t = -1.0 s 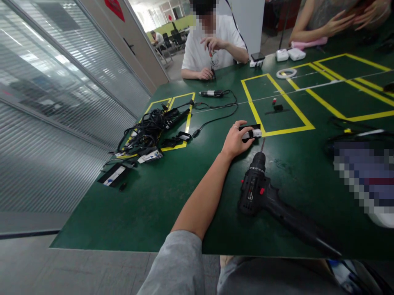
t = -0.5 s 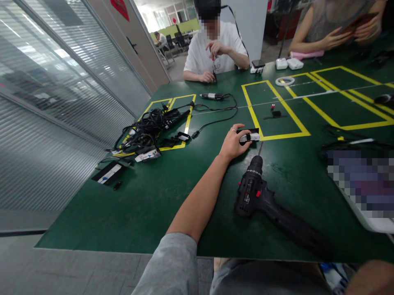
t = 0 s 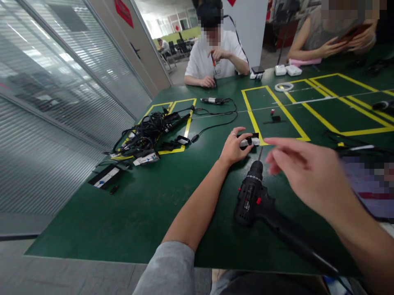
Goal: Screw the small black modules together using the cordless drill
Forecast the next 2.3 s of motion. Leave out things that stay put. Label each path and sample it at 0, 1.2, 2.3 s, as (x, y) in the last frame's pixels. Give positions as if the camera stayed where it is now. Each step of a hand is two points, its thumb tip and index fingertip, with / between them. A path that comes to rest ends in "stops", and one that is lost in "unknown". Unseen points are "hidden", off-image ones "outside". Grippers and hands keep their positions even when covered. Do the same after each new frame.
small black module housing: (249, 140) (247, 139) (112, 207)
left hand: (252, 145)/(252, 134) (246, 144)/(249, 135) (118, 207)/(110, 208)
right hand: (274, 148)/(262, 140) (255, 141)/(250, 136) (257, 139)/(256, 134)

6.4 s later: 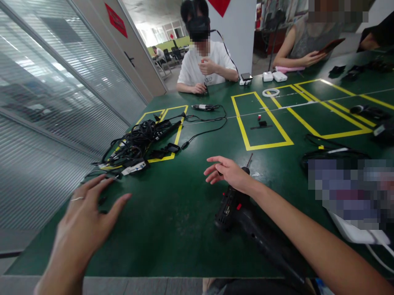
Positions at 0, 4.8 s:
left hand: (139, 196)/(130, 176) (110, 220)/(98, 218)
right hand: (215, 166)/(207, 162) (215, 173)/(203, 170)

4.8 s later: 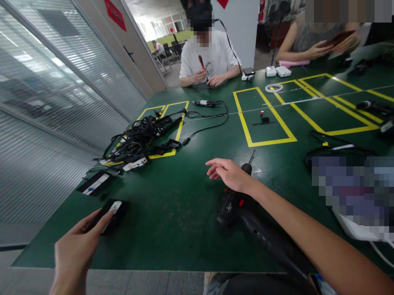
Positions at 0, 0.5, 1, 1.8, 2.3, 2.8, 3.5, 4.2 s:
black cordless drill: (246, 213) (246, 213) (246, 213) (248, 199) (280, 186) (268, 183) (264, 171) (264, 173)
small black module housing: (110, 216) (174, 173) (232, 143) (231, 144) (232, 142) (230, 141) (227, 139) (228, 137)
small white labeled insert: (114, 209) (179, 172) (229, 145) (232, 145) (232, 143) (230, 143) (224, 141) (227, 139)
left hand: (112, 214)/(100, 213) (179, 175)/(176, 166) (237, 147)/(236, 137) (235, 149)/(235, 139) (234, 145)/(234, 142) (234, 144)/(234, 141) (228, 144)/(229, 138) (228, 143)/(229, 138)
right hand: (216, 169)/(204, 166) (216, 167)/(205, 163) (237, 145)/(230, 140) (254, 214)/(257, 173) (260, 183)/(259, 183) (251, 183)/(252, 173) (246, 172)/(247, 172) (248, 180)/(245, 161)

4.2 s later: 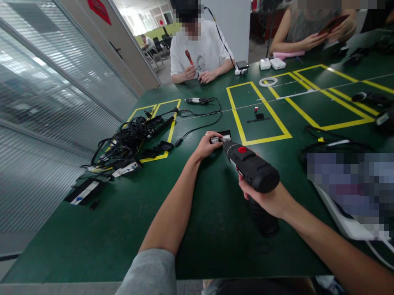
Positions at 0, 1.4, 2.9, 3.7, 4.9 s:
right hand: (239, 186)/(236, 165) (238, 189)/(233, 170) (239, 189)/(239, 191) (237, 189)/(233, 173) (238, 188)/(233, 172)

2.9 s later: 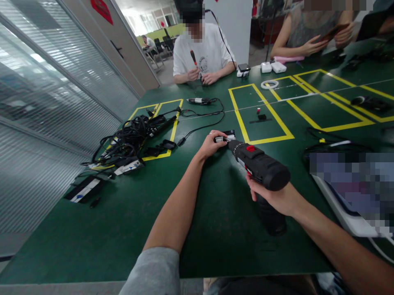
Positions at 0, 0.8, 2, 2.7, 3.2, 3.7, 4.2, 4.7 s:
right hand: (246, 186)/(246, 188) (245, 185)/(240, 170) (246, 184)/(240, 169) (246, 184)/(241, 167) (247, 186)/(240, 172) (247, 185)/(241, 171) (247, 185)/(241, 178) (247, 185)/(247, 187)

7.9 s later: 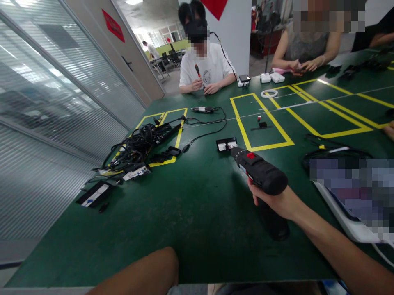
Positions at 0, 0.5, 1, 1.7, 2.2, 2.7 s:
right hand: (249, 190)/(245, 167) (249, 189)/(248, 188) (249, 190)/(244, 174) (248, 188)/(245, 187) (248, 188)/(245, 188) (248, 187)/(248, 190)

